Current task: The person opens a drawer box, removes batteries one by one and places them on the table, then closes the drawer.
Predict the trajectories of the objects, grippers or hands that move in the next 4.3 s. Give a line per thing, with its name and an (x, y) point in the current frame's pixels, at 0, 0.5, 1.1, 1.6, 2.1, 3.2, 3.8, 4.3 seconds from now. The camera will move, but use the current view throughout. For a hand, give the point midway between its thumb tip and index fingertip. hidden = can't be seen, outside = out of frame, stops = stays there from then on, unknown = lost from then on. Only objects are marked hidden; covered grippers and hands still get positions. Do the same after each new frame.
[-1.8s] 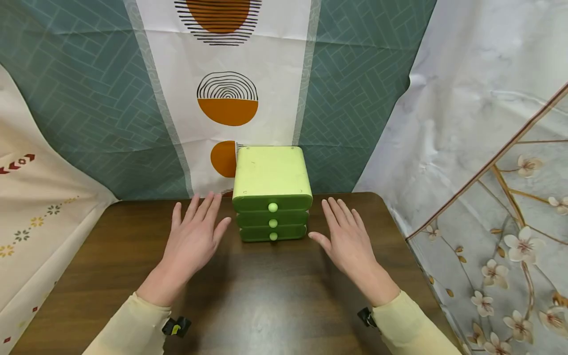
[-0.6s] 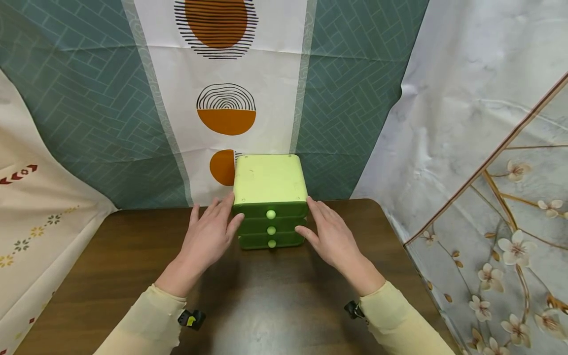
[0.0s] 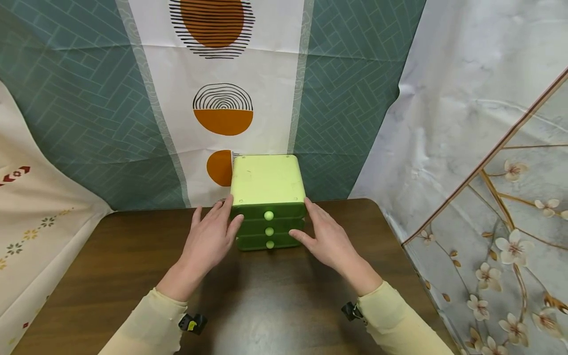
left hand: (234, 207) (229, 210) (226, 204) (236, 184) (236, 180) (240, 168) stops
right hand: (296, 216) (293, 219) (293, 217) (292, 219) (289, 220) (276, 226) (265, 234) (262, 230)

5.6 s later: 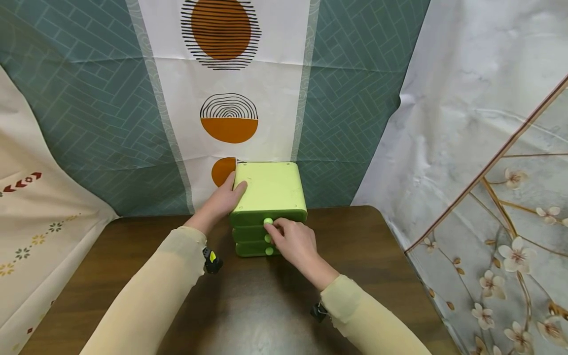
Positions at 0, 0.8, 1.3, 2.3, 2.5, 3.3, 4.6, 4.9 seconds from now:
left hand: (239, 174) (238, 174) (239, 174) (246, 179) (250, 183) (254, 191) stops
right hand: (265, 231) (265, 230) (265, 234) (267, 240) (270, 237) (281, 226) (283, 229) (276, 238)

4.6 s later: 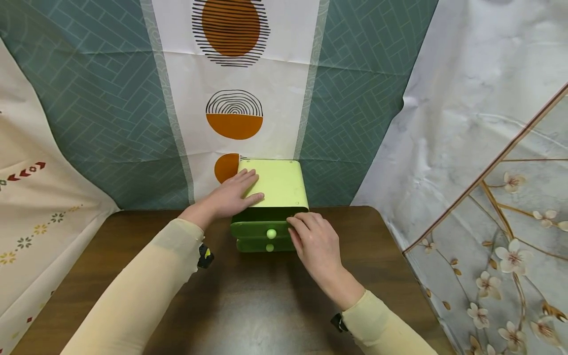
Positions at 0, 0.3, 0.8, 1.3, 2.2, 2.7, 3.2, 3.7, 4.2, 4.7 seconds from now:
green drawer with round knob: (271, 224) (271, 224) (271, 224) (271, 224) (272, 227) (271, 231) (271, 234) stops
right hand: (286, 225) (280, 234) (268, 237) (267, 237) (268, 242) (268, 251) (268, 256) (268, 260) stops

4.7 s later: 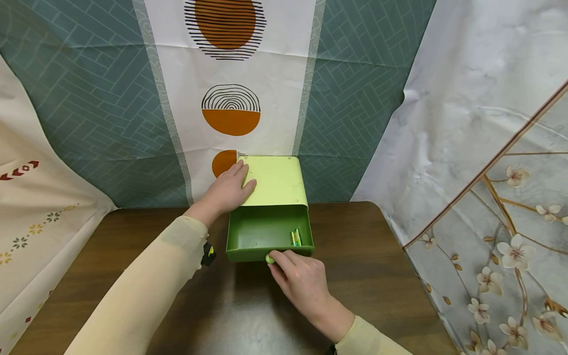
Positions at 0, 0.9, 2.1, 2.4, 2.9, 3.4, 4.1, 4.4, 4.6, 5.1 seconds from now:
right hand: (268, 261) (269, 264) (302, 235) (301, 232) (297, 231) (296, 236) (296, 240) stops

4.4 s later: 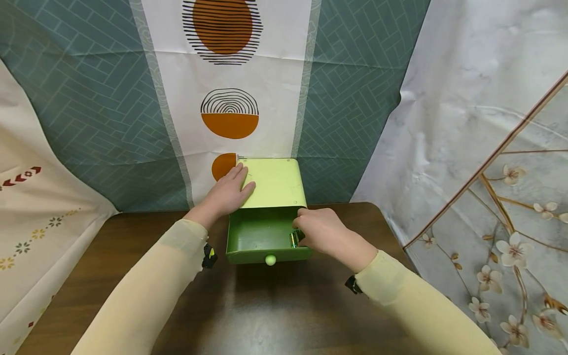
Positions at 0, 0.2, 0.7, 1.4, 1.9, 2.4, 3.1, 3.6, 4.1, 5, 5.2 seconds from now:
small green battery: (296, 238) (296, 238) (296, 238) (296, 237) (296, 237) (295, 230) (304, 221) (322, 219) (329, 224) (324, 230) (323, 232)
right hand: (296, 243) (297, 244) (298, 243) (298, 244) (296, 243) (294, 236) (303, 225) (319, 220) (327, 225) (321, 232) (320, 233)

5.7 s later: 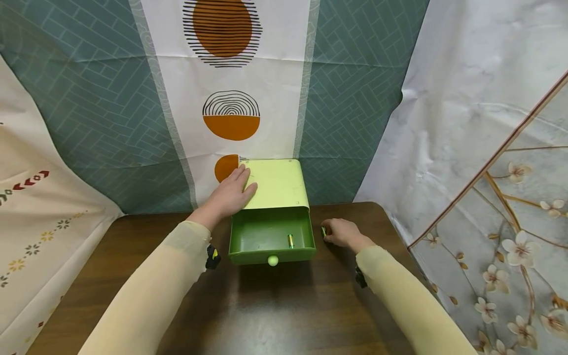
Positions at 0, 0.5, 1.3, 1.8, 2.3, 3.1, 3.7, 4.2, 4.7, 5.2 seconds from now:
right hand: (321, 233) (321, 233) (321, 233) (324, 232) (327, 223) (315, 224) (301, 233) (296, 239) (293, 243) (292, 245)

